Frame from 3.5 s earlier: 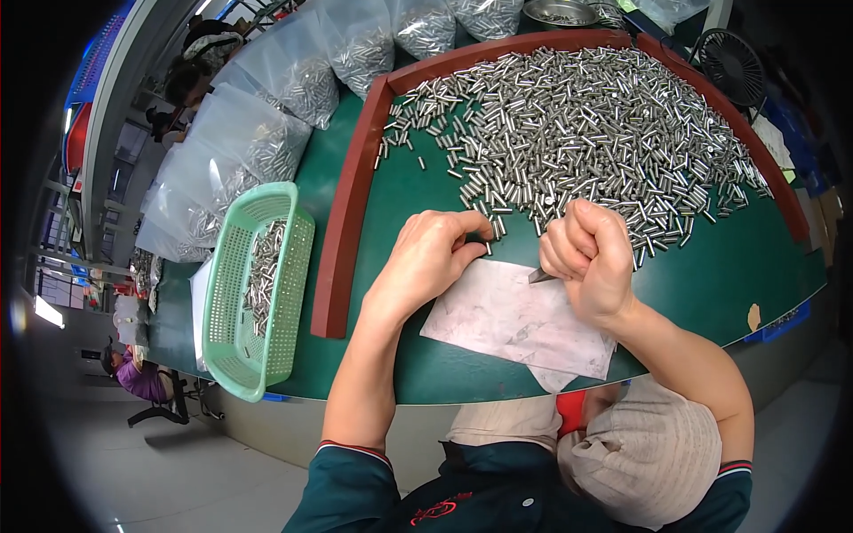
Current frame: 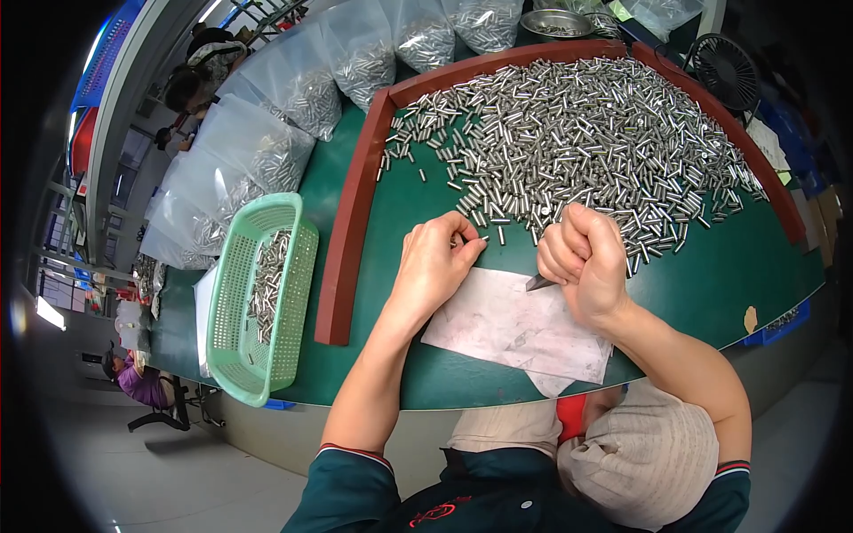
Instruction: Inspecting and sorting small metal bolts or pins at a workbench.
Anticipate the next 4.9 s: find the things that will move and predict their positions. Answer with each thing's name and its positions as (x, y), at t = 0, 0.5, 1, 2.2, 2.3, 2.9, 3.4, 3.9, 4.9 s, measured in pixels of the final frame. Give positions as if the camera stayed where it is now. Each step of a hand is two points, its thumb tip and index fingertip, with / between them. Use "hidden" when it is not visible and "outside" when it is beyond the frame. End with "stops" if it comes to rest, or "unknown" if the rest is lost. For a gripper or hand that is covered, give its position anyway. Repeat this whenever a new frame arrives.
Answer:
handful of silver metal pins: (460, 240) (491, 231) (494, 232) (500, 283) (500, 283) (496, 280) (459, 225) (488, 235) (471, 223)
left hand: (482, 245)/(465, 244) (485, 228)/(493, 225) (490, 229)/(494, 237) (512, 287)/(498, 283) (512, 287)/(498, 283) (511, 279)/(496, 277) (453, 193)/(463, 210) (477, 240)/(481, 233) (473, 225)/(486, 216)

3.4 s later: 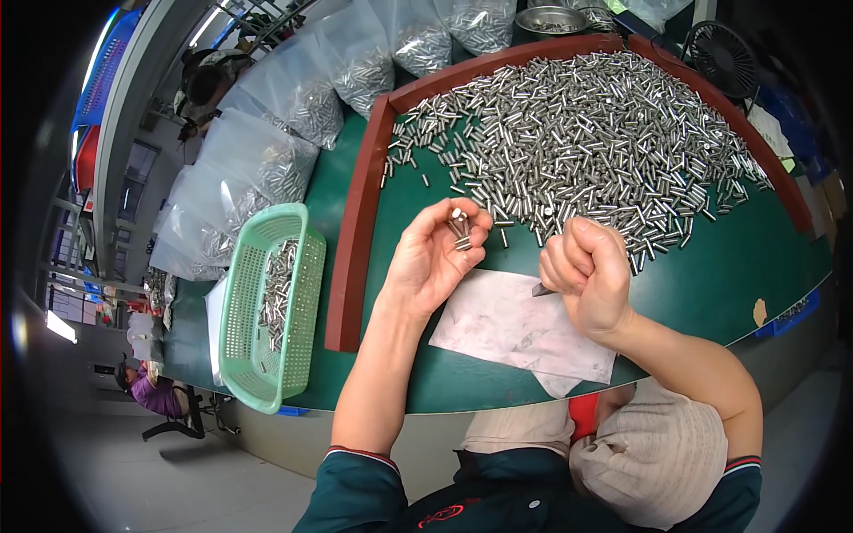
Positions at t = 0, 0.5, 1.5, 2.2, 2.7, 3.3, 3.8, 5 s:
handful of silver metal pins: (460, 228) (490, 236) (472, 226) hidden hidden hidden hidden hidden
left hand: (452, 196)/(463, 213) (479, 242)/(483, 235) (473, 227)/(486, 218) (256, 229)/(261, 234) (367, 267)/(354, 273) (434, 262)/(414, 267) (473, 198)/(446, 216) (446, 205)/(449, 202)

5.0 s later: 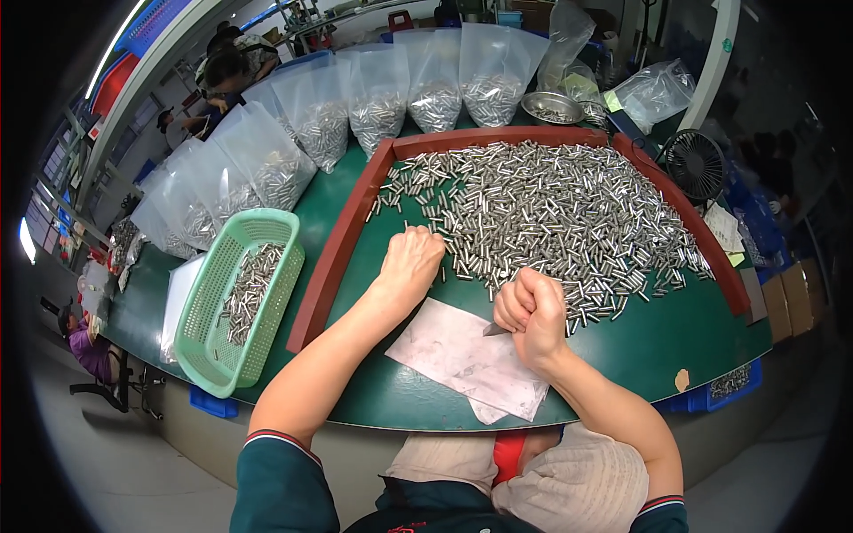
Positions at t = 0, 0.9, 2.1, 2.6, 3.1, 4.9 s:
handful of silver metal pins: hidden hidden (452, 267) (452, 265) (462, 281) (458, 276)
left hand: (421, 253)/(423, 251) (411, 244)/(413, 240) (450, 271)/(461, 263) (451, 269)/(463, 261) (455, 277)/(475, 283) (459, 282)/(471, 274)

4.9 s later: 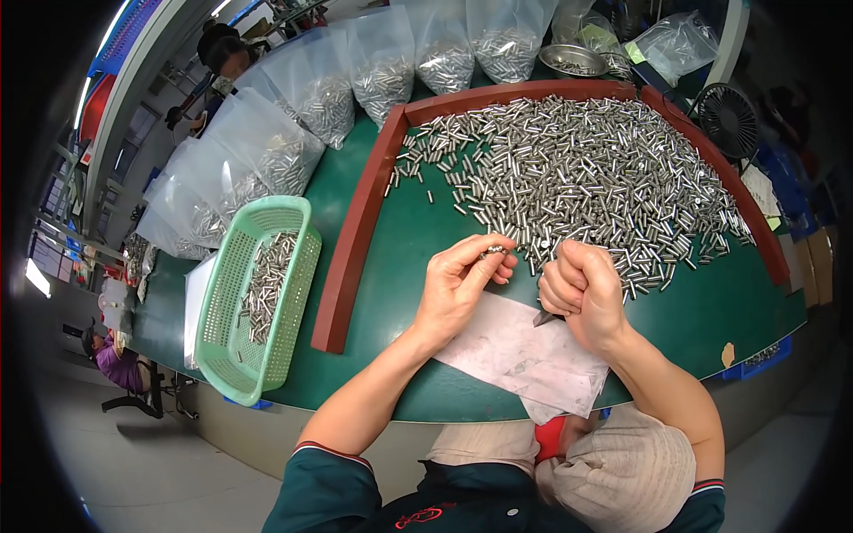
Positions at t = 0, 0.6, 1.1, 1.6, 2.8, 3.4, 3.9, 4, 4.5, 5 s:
handful of silver metal pins: (493, 251) (498, 281) (505, 321) (503, 319) (495, 322) (497, 323) (496, 323) (496, 323) (496, 322) (491, 296)
left hand: (496, 256)/(508, 246) (499, 265)/(512, 289) (502, 336)/(471, 337) (501, 329)/(479, 324) (505, 329)/(493, 327) (505, 330)/(496, 325) (502, 332)/(495, 326) (503, 332)/(496, 327) (505, 330)/(496, 325) (509, 300)/(501, 302)

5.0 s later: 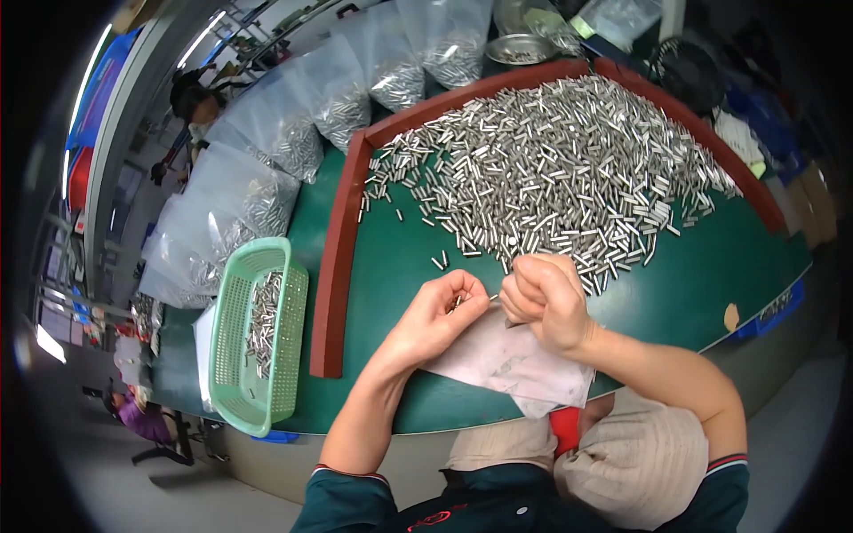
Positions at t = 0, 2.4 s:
left hand: (481, 303)/(475, 306) (430, 263)/(423, 266)
right hand: (519, 259)/(545, 299) (530, 242)/(556, 284)

